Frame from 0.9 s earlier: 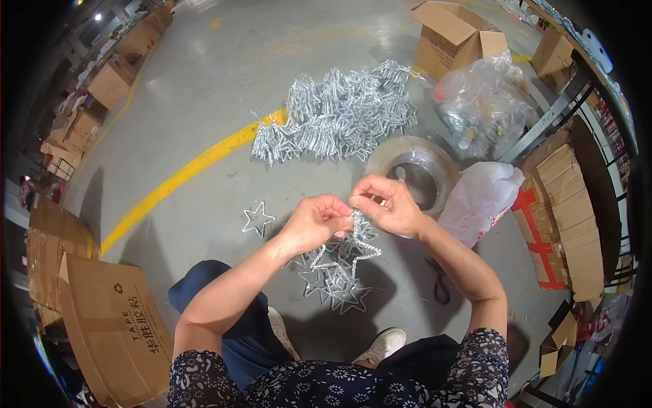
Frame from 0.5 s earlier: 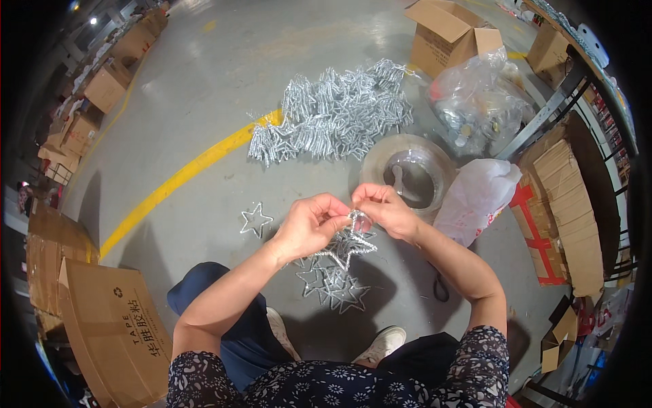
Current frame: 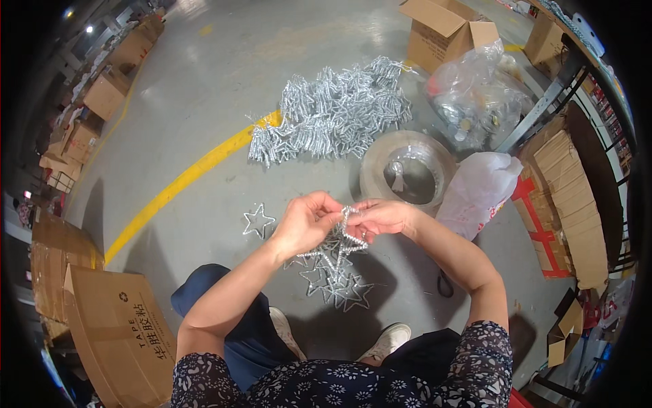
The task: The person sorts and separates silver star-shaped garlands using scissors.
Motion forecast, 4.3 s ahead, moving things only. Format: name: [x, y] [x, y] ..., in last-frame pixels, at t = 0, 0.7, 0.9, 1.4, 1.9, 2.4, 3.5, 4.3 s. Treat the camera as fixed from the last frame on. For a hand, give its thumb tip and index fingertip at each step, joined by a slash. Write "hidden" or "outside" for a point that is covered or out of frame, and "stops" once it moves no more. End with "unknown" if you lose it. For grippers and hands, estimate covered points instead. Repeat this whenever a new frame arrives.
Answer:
silver tinsel star ornament: [340, 240] [324, 237] [323, 236] [325, 235] [327, 234] [326, 230] [327, 230] [321, 231]
left hand: [340, 217]/[340, 214] [329, 203]/[321, 198] [328, 202]/[324, 199] [330, 204]/[328, 200] [328, 203]/[325, 198] [325, 199]/[321, 194] [329, 196]/[326, 192] [321, 200]/[321, 197]
right hand: [349, 219]/[344, 227] [335, 213]/[339, 203] [335, 211]/[338, 202] [338, 211]/[341, 209] [341, 205]/[345, 198] [335, 201]/[337, 197] [343, 205]/[342, 201] [338, 211]/[326, 187]

